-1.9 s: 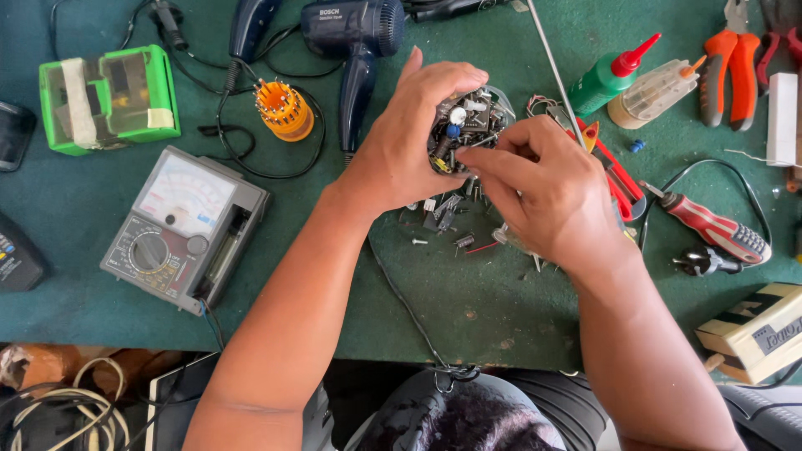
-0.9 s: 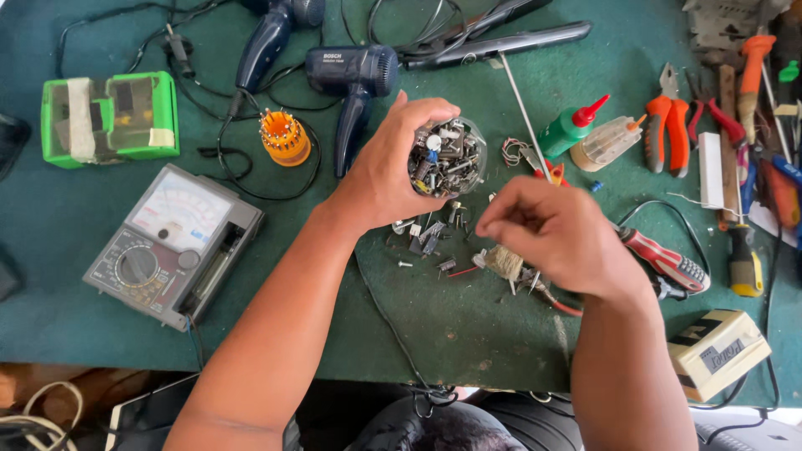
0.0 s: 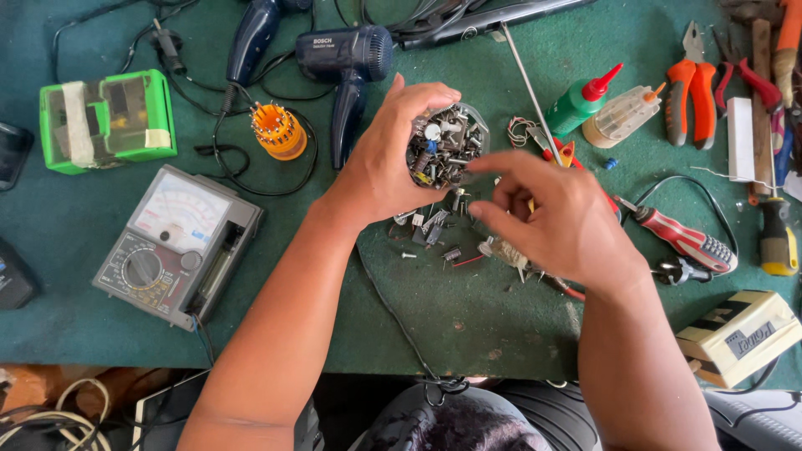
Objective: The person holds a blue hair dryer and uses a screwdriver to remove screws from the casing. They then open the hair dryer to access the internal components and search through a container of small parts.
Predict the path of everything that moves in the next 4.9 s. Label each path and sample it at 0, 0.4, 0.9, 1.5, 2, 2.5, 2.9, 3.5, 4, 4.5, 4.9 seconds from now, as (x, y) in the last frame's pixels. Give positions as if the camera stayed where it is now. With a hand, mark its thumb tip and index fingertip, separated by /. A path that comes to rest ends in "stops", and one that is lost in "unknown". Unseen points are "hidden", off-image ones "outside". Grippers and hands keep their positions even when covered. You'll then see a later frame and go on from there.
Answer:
clear plastic jar of small parts: (446, 147) (447, 149) (447, 150) (450, 149) (452, 153) (454, 157) (451, 148) (446, 103) stops
small metal screw: hidden hidden hidden hidden hidden hidden (471, 179) (513, 136) (488, 142) (483, 162) (489, 160)
left hand: (453, 178)/(446, 105) (457, 182)/(450, 107) (456, 183)/(451, 108) (454, 181)/(451, 107) (452, 183)/(460, 114) (454, 188)/(466, 116) (452, 180)/(455, 107) (480, 145)/(439, 60) (468, 144)/(467, 141) (480, 159)/(482, 152) (365, 113)/(329, 51)
right hand: (479, 205)/(475, 168) (479, 196)/(479, 146) (474, 195)/(473, 156) (498, 169)/(493, 161) (476, 175)/(475, 165) (481, 174)/(477, 176) (489, 173)/(484, 171) (526, 140)/(516, 138) (501, 149)/(492, 153) (492, 160)/(497, 164) (522, 131)/(527, 129)

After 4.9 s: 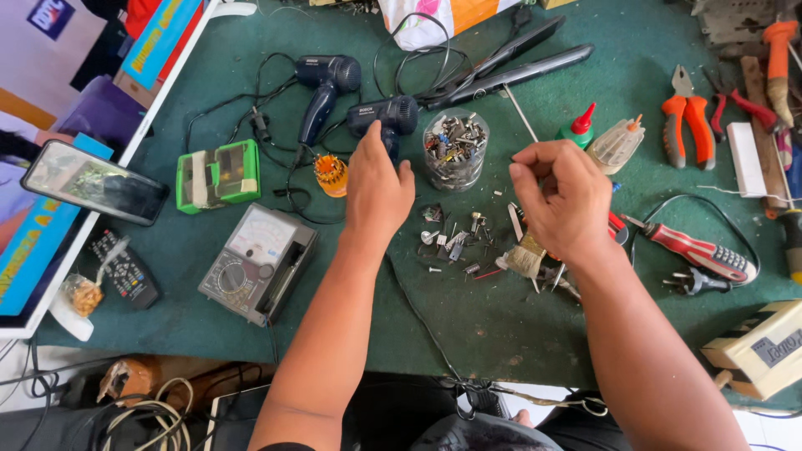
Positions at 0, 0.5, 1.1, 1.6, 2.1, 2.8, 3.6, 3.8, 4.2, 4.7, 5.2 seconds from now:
dark blue Bosch hair dryer: (387, 127) (369, 95) (464, 143) (467, 145) (473, 146) (479, 150) (438, 140) (415, 122) (370, 97) (385, 121) (384, 120)
long screwdriver with black and yellow handle: (534, 139) (534, 139) (534, 139) (534, 139) (534, 139) (534, 139) (559, 195) (559, 202) (587, 188) (622, 90) (588, 65)
small metal screw: (486, 181) (491, 178) (497, 174) (498, 163) (499, 161) hidden hidden hidden hidden hidden hidden
left hand: (401, 161)/(372, 119) (383, 136)/(346, 106) (463, 186)/(447, 152) (465, 190)/(452, 159) (478, 200)/(458, 166) (484, 207)/(465, 176) (437, 157)/(426, 160) (414, 138)/(407, 146) (365, 119)/(371, 128) (379, 135)/(377, 138) (378, 130)/(379, 133)
right hand: (518, 162)/(521, 160) (520, 167)/(521, 159) (498, 176)/(496, 169) (501, 174)/(502, 167) (505, 167)/(505, 162) (501, 172)/(509, 173) (577, 238)/(598, 223) (575, 249)/(591, 216) (630, 219)/(640, 190) (679, 14)/outside (563, 96)/(563, 86)

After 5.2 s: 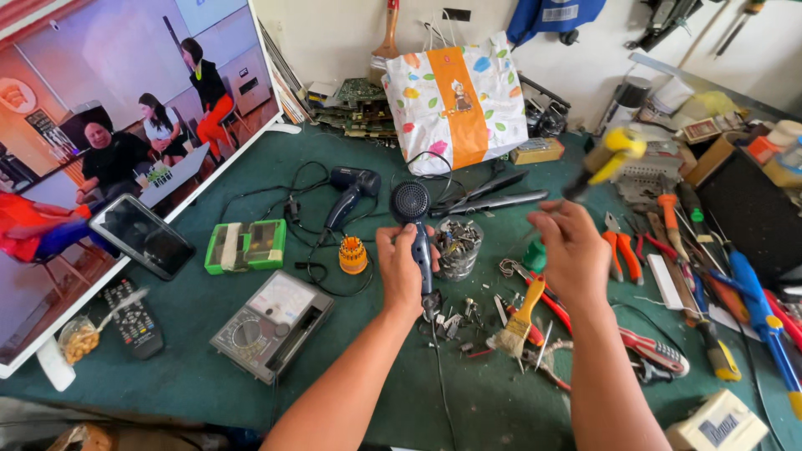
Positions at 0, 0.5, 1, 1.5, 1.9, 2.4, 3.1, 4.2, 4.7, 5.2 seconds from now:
dark blue Bosch hair dryer: (414, 219) (426, 224) (431, 228) (431, 225) (430, 221) (430, 223) (435, 225) (419, 317) (414, 368) (420, 364)
long screwdriver with black and yellow handle: (564, 198) (586, 268) (585, 275) (595, 272) (603, 270) (604, 261) (608, 266) (624, 393) outside outside
left hand: (411, 224)/(408, 228) (421, 236)/(414, 241) (427, 240)/(418, 243) (435, 246)/(422, 244) (439, 246)/(424, 244) (440, 248)/(425, 245) (444, 249)/(428, 245) (436, 331)/(419, 312) (412, 401)/(400, 383) (416, 402)/(403, 382)
right hand: (546, 217)/(546, 211) (574, 268)/(601, 265) (563, 277)/(584, 274) (568, 273)/(593, 276) (569, 271)/(592, 268) (578, 256)/(596, 265) (635, 294)/(630, 244) outside outside outside

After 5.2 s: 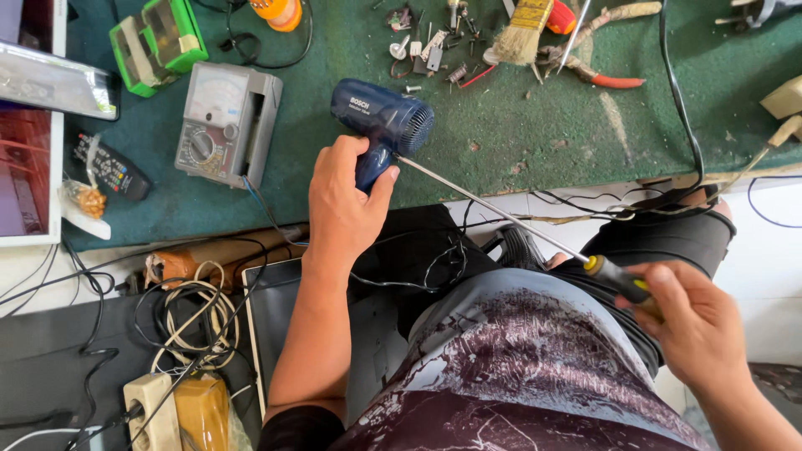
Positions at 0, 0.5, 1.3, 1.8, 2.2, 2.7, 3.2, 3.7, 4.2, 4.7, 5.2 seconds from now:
dark blue Bosch hair dryer: (381, 127) (381, 128) (382, 129) (383, 128) (382, 131) (380, 125) (379, 120) (376, 116) (273, 91) (335, 90) (331, 88)
long screwdriver with black and yellow handle: (545, 238) (551, 242) (547, 256) (553, 252) (562, 246) (555, 243) (563, 239) (550, 237) (699, 88) outside outside
left hand: (389, 172)/(366, 154) (388, 172)/(366, 151) (390, 171)/(368, 153) (388, 170)/(369, 152) (387, 169)/(367, 155) (387, 165)/(365, 144) (386, 163)/(364, 144) (386, 163)/(364, 147) (306, 129)/(282, 114) (348, 165)/(328, 114) (349, 166)/(329, 109)
right hand: (655, 276)/(634, 278) (652, 296)/(629, 282) (634, 291)/(637, 306) (629, 296)/(621, 308) (649, 291)/(640, 297) (642, 284)/(624, 279) (631, 283)/(614, 265) (592, 273)/(572, 253) (708, 201)/(708, 157) (688, 62)/outside (662, 59)/(699, 5)

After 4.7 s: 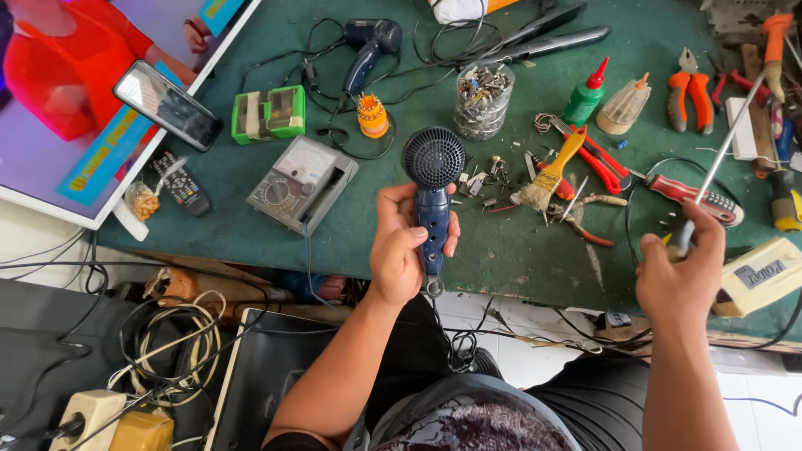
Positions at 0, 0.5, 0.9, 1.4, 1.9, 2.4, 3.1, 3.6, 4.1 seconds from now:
dark blue Bosch hair dryer: (434, 185) (427, 184) (426, 182) (419, 174) (413, 177) (399, 152) (393, 180) (392, 184) (392, 160)
long screwdriver with black and yellow handle: (710, 173) (671, 172) (669, 174) (670, 175) (670, 177) (673, 175) (665, 191) (663, 196) (670, 174)
left hand: (424, 235)/(421, 198) (421, 237)/(420, 196) (430, 228)/(419, 195) (427, 224)/(413, 191) (410, 233)/(406, 192) (407, 192)/(392, 166) (388, 227)/(384, 198) (390, 234)/(381, 200) (397, 199)/(381, 172)
right hand: (651, 242)/(686, 209) (633, 236)/(657, 211) (622, 235)/(646, 217) (626, 234)/(647, 219) (631, 237)/(648, 221) (626, 236)/(652, 221) (626, 236)/(647, 222) (626, 237)/(646, 222) (610, 237)/(641, 217)

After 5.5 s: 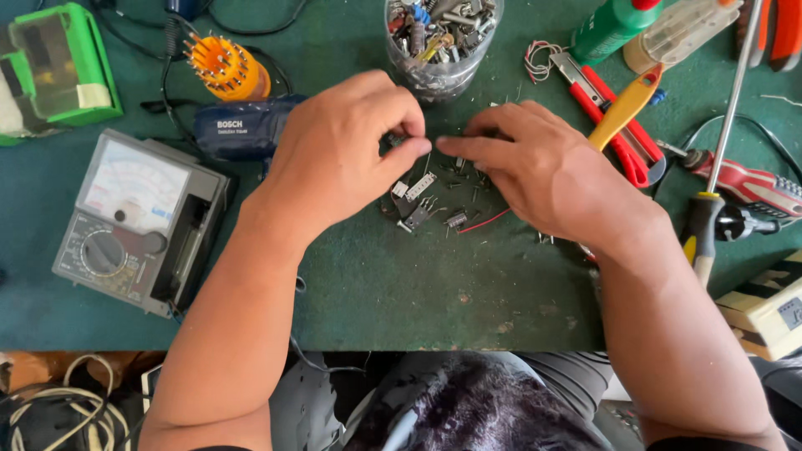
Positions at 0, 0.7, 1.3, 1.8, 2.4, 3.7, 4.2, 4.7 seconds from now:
clear plastic jar of small parts: (441, 44) (441, 44) (438, 31) (462, 64) (450, 100) (455, 106) stops
left hand: (422, 148)/(410, 145) (431, 167)/(422, 162) (398, 76)/(403, 57) (436, 123)/(446, 98) (449, 149)/(431, 21) (461, 151)/(448, 43) (455, 155)/(450, 48) (465, 154)/(447, 42)
right hand: (482, 154)/(448, 142) (506, 143)/(501, 126) (507, 126)/(512, 79) (496, 118)/(505, 87) (499, 140)/(506, 105) (497, 108)/(492, 100) (471, 116)/(460, 97) (537, 118)/(548, 122)

